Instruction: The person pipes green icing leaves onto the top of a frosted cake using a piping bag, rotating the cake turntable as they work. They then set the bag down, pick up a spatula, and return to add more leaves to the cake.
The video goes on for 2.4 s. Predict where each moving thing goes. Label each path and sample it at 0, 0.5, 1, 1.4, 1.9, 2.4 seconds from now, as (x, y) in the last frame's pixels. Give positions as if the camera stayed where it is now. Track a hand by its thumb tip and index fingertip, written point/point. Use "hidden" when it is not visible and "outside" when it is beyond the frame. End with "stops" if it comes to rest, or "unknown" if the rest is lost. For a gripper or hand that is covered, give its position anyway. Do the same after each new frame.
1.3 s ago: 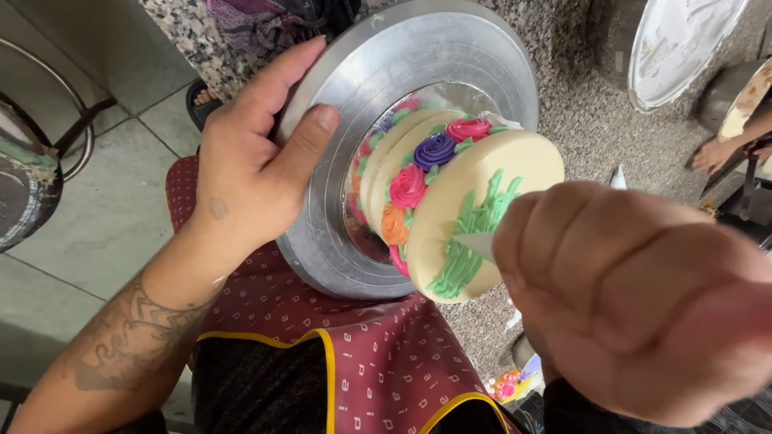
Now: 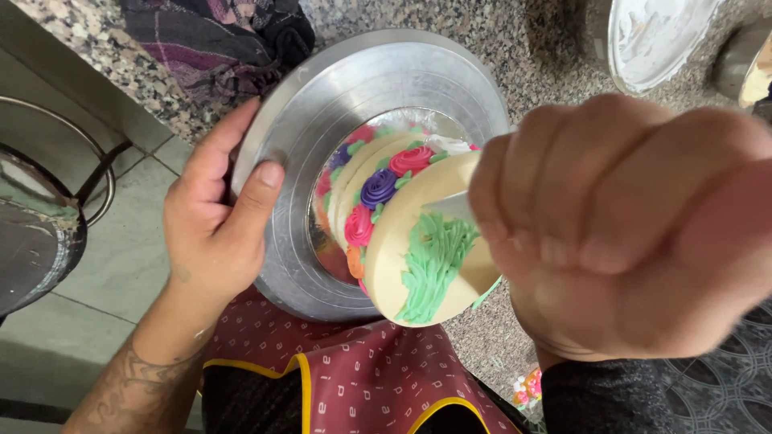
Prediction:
metal cake turntable: (372, 176) (370, 175) (369, 172) (371, 170) (376, 184) (394, 129)
frosted cake with icing flowers: (416, 223) (416, 226) (418, 227) (412, 230) (410, 221) (417, 116)
green icing piping bag: (461, 207) (492, 215) (540, 214) (531, 212) (631, 328) (518, 253)
left hand: (278, 170)/(255, 116) (274, 168)/(251, 113) (275, 165)/(253, 116) (274, 165)/(252, 114) (217, 184)/(231, 129) (221, 237)/(248, 211)
right hand: outside/(621, 256) (764, 174)/(630, 262) outside/(703, 247) outside/(669, 251) outside/(722, 381) (513, 245)/(526, 236)

